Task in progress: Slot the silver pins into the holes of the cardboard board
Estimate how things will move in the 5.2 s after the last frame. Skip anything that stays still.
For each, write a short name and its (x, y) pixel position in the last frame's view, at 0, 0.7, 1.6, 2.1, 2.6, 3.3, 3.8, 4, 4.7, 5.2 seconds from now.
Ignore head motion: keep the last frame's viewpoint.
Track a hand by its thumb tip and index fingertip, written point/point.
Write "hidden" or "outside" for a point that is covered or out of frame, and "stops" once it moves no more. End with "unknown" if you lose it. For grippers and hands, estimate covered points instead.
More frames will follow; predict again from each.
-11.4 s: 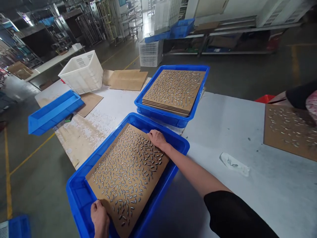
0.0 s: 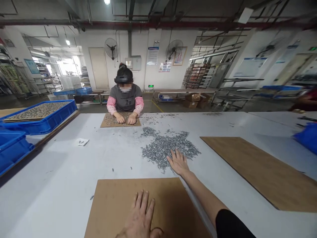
handful of silver pins: hidden hidden (161, 153) (162, 167) (135, 212) (138, 229) (138, 229) (146, 235) (145, 237) (142, 237)
left hand: (160, 234)/(154, 200) (160, 217)/(162, 202) (160, 215)/(164, 203) (163, 224)/(159, 197) outside/(127, 216) outside outside outside outside outside
right hand: (167, 157)/(171, 151) (152, 153)/(153, 146) (157, 149)/(157, 148) (158, 154)/(158, 160) (131, 206)/(130, 201) outside outside/(146, 236) outside/(165, 231) outside outside

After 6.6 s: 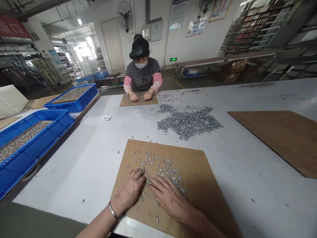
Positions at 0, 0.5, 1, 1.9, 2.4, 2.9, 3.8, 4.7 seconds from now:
left hand: (142, 180)/(147, 177) (136, 172)/(141, 170) (132, 178)/(136, 174) (128, 191)/(127, 179) (117, 158)/(119, 157) (133, 154)/(134, 155) (124, 144)/(126, 146) (125, 144)/(127, 145)
right hand: (160, 190)/(149, 182) (157, 182)/(151, 173) (175, 186)/(166, 177) (151, 142)/(152, 142) (153, 150)/(154, 151) (146, 142)/(145, 144) (167, 133)/(169, 131) (177, 134)/(178, 138)

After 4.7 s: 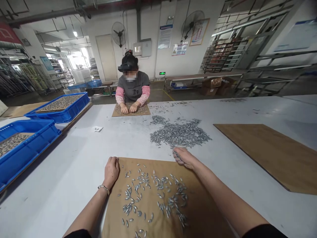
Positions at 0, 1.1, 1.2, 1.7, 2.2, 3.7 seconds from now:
handful of silver pins: (177, 156) (187, 182) (182, 180) (188, 181) (188, 181) hidden
right hand: (171, 149)/(172, 153) (193, 178)/(185, 176) (187, 180)/(180, 175) (158, 200)/(153, 185) (142, 204)/(138, 188) (175, 179)/(171, 168)

